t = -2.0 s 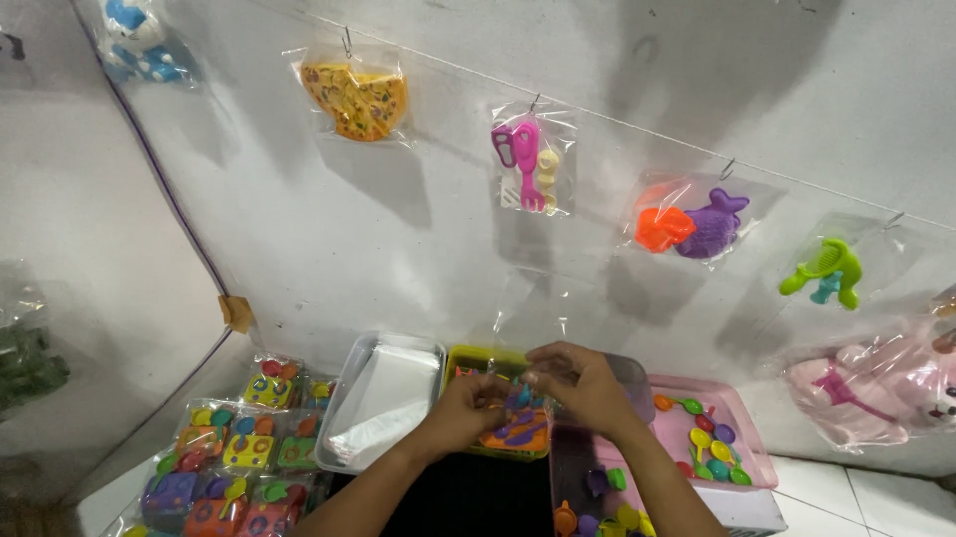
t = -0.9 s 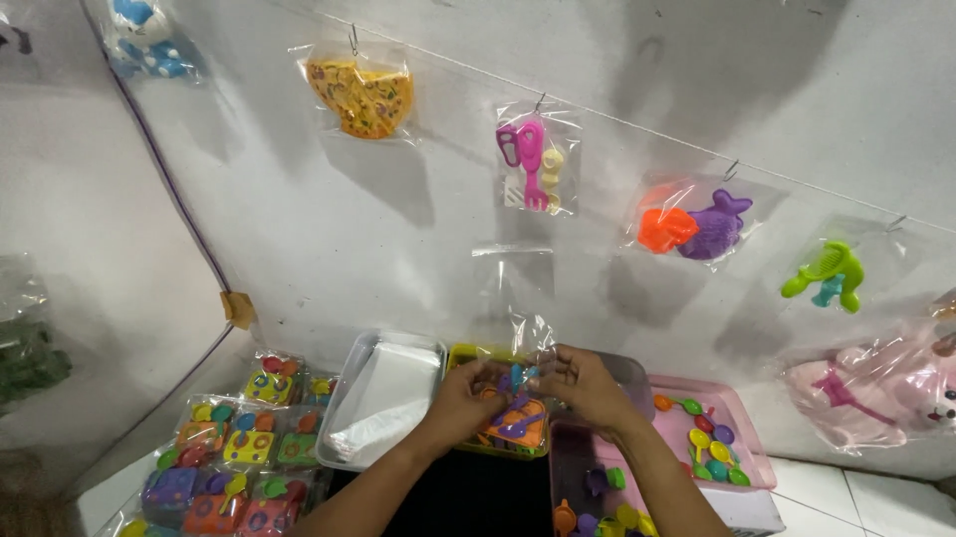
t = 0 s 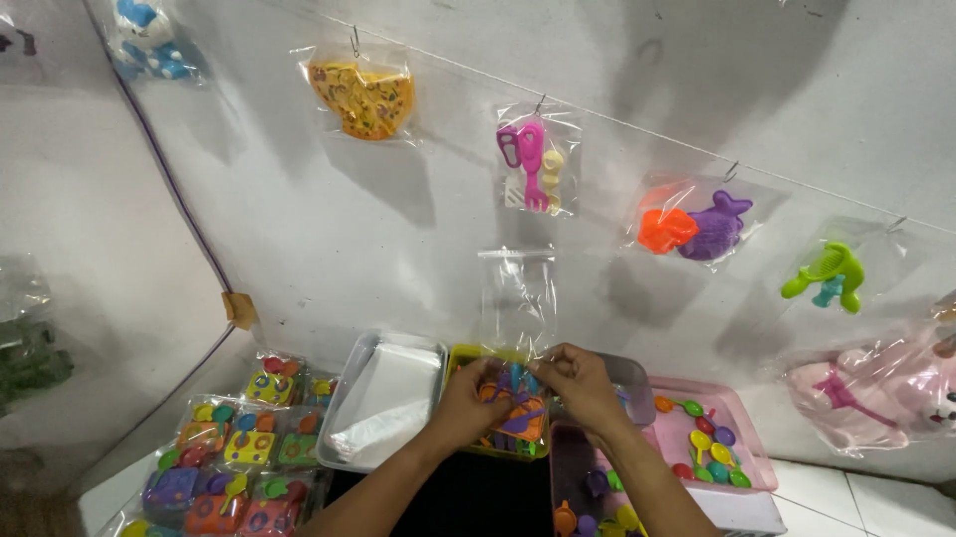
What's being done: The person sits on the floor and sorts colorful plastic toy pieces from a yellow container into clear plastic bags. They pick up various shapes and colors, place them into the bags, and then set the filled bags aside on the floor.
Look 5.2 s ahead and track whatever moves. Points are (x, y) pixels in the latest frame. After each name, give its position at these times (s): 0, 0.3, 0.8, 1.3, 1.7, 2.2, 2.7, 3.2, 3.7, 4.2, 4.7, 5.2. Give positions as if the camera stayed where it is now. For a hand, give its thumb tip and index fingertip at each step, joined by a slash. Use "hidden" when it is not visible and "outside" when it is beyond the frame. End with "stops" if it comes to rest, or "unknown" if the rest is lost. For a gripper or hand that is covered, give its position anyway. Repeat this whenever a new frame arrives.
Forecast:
left hand: (509, 404)/(513, 377) (504, 403)/(511, 379) (500, 405)/(517, 386) (502, 407)/(515, 384) (501, 399)/(514, 385) (509, 417)/(518, 378) (502, 409)/(513, 385) (502, 403)/(513, 380) (512, 403)/(509, 375) (497, 406)/(508, 371) (494, 387)/(512, 380) (493, 390)/(511, 382)
right hand: (535, 372)/(535, 370) (537, 371)/(533, 373) (537, 377)/(536, 367) (529, 390)/(525, 375) (531, 386)/(529, 378) (535, 377)/(530, 375) (535, 383)/(533, 382) (536, 381)/(535, 387) (535, 377)/(530, 386) (534, 384)/(528, 376) (532, 397)/(529, 387) (527, 403)/(523, 377)

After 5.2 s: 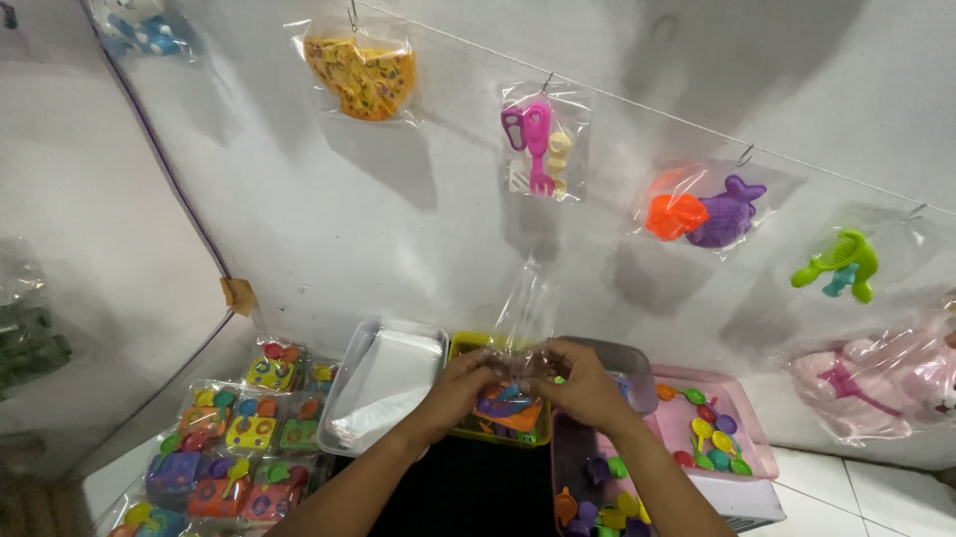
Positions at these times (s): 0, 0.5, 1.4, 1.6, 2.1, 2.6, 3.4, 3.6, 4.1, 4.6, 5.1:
clear plastic bag with orange toy stove and utensils: (515, 358) (512, 365) (473, 346) (471, 343) (479, 358) (505, 374) (505, 376) (503, 370) (507, 367) (512, 362) (517, 364)
small green toy utensils: hidden hidden hidden hidden (541, 339) (562, 341) (533, 365) (525, 362) (523, 353) (530, 342) (532, 350)
left hand: (493, 377)/(512, 370) (485, 356)/(501, 347) (452, 338)/(459, 326) (448, 338)/(458, 326) (463, 350)/(473, 340) (493, 379)/(503, 370) (489, 363)/(501, 355) (482, 354)/(492, 345) (492, 363)/(492, 341) (507, 403)/(513, 384) (504, 408)/(516, 396)
right hand: (527, 390)/(523, 364) (532, 375)/(521, 362) (517, 433)/(522, 423) (522, 429)/(526, 420) (567, 352)/(560, 342) (580, 349)/(579, 341) (539, 385)/(538, 356) (532, 381)/(533, 361) (532, 363)/(531, 354) (543, 358)/(541, 346) (547, 354)/(541, 350)

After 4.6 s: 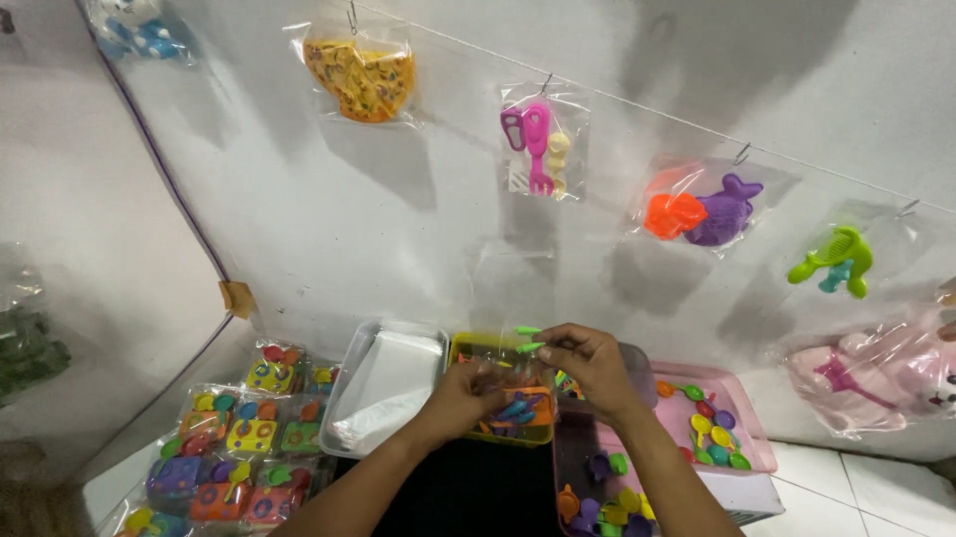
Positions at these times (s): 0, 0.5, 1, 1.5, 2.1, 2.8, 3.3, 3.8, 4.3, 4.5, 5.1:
clear plastic bag with orange toy stove and utensils: (511, 358) (516, 361) (515, 360) (507, 357) (506, 354) (505, 358) (495, 348) (497, 348) (505, 349) (511, 350) (521, 345)
small green toy utensils: (529, 339) (531, 346) (528, 365) (524, 365) (527, 364) (523, 367) (515, 357) (514, 353) (524, 368) stops
left hand: (507, 399)/(512, 381) (504, 405)/(515, 392) (503, 397)/(511, 386) (500, 385)/(511, 374) (506, 385)/(513, 372) (501, 385)/(506, 374) (501, 364)/(503, 369) (503, 368)/(500, 368) (506, 371)/(512, 371) (509, 371)/(519, 369) (518, 400)/(511, 352)
right hand: (542, 354)/(540, 342) (546, 350)/(540, 346) (548, 352)/(542, 337) (531, 381)/(532, 367) (534, 385)/(535, 372) (529, 382)/(528, 367) (522, 382)/(527, 363) (527, 368)/(525, 355) (538, 349)/(534, 355) (543, 349)/(539, 342) (538, 356)/(538, 345)

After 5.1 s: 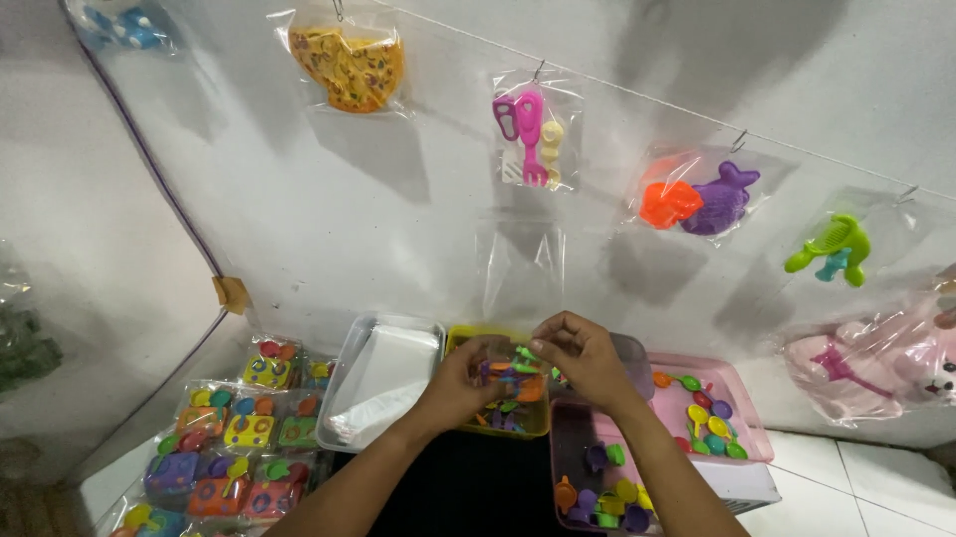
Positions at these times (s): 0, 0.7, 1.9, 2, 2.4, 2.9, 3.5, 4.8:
small green toy utensils: (527, 359) (536, 362) (546, 367) (551, 368) (522, 369) (521, 366) (519, 369) (501, 382)
left hand: (514, 391)/(507, 343) (514, 390)/(509, 344) (519, 381)/(523, 361) (516, 377)/(522, 364) (506, 360)/(514, 351) (496, 352)/(510, 343) (497, 348)/(507, 344) (499, 342)/(500, 333)
right hand: (534, 347)/(534, 336) (539, 346)/(543, 337) (527, 380)/(525, 360) (531, 380)/(524, 362) (532, 362)/(529, 352) (528, 362)/(528, 354) (525, 368)/(526, 357) (585, 347)/(580, 344)

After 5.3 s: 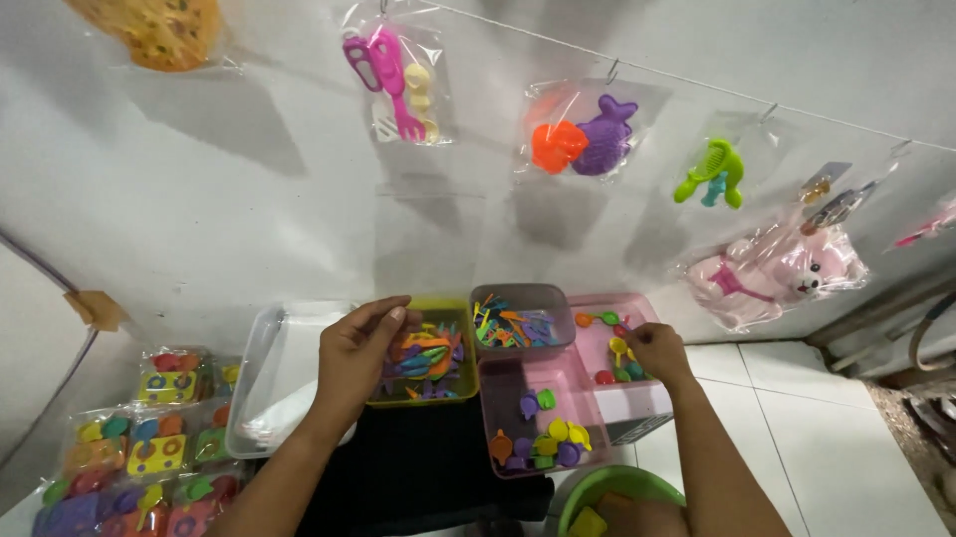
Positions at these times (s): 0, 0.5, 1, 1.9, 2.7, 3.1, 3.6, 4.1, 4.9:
clear plastic bag with orange toy stove and utensils: (426, 313) (434, 323) (450, 346) (489, 325) (448, 327) (437, 337) (449, 375) (439, 401) (428, 367)
small green toy utensils: (414, 362) (447, 364) hidden hidden hidden hidden hidden hidden hidden
yellow toy frying pan: (617, 348) hidden hidden hidden hidden (611, 347) (541, 267) (487, 338) (434, 333)
left hand: (398, 315)/(406, 300) (407, 313)/(418, 302) (422, 345)/(430, 353) (453, 327)/(457, 309) (421, 326)/(430, 314) (413, 331)/(425, 319) (430, 365)/(443, 359) (427, 375)/(443, 374) (418, 352)/(434, 346)
right hand: (626, 340)/(630, 340) (591, 376)/(594, 361) (514, 329)/(507, 299) (551, 286)/(543, 248) (605, 360)/(608, 335) (611, 324)/(609, 323) (542, 251)/(551, 230) (494, 296)/(487, 278) (442, 366)/(453, 301)

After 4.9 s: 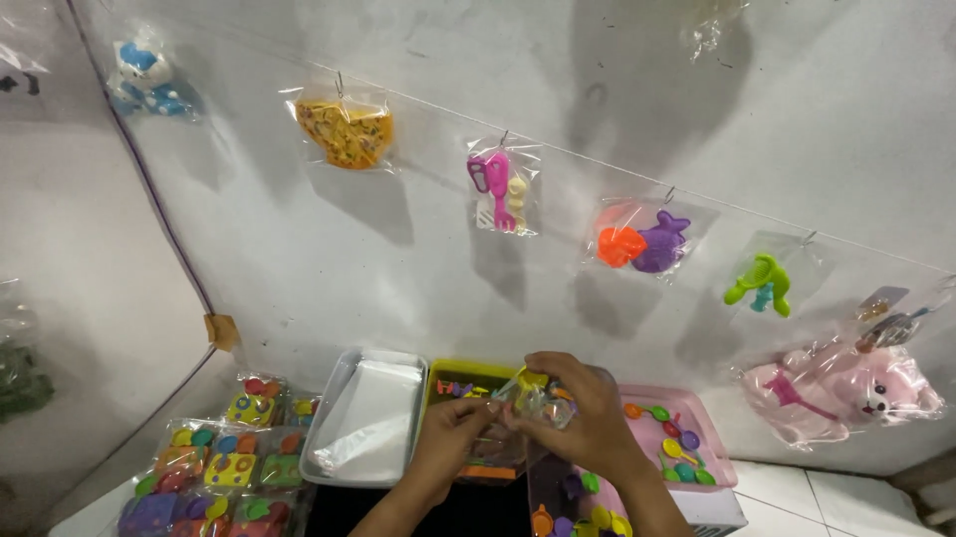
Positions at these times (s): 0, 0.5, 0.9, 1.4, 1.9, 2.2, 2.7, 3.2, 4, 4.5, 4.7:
clear plastic bag with orange toy stove and utensils: (500, 425) (498, 438) (501, 440) (493, 436) (485, 434) (488, 427) (489, 423) (486, 418) (512, 404) (489, 394) (474, 384)
yellow toy frying pan: (530, 382) (524, 390) (535, 384) (511, 380) (507, 387) (511, 392) (509, 429) (508, 415) (520, 413) (485, 417) (472, 409)
left hand: (491, 412)/(504, 409) (490, 416)/(502, 413) (491, 412)/(503, 409) (476, 409)/(486, 406) (468, 403)/(483, 398) (471, 403)/(482, 398) (474, 406)/(487, 399) (485, 431)/(472, 371) (500, 460)/(508, 435) (497, 448)/(500, 427) (485, 436)/(477, 399)
right hand: (515, 424)/(531, 368) (533, 400)/(527, 374) (534, 400)/(536, 369) (516, 399)/(514, 367) (515, 398)/(511, 373) (524, 387)/(519, 373) (520, 391)/(516, 383) (517, 410)/(517, 401) (541, 384)/(534, 380) (516, 439)/(517, 414) (517, 435)/(510, 413)

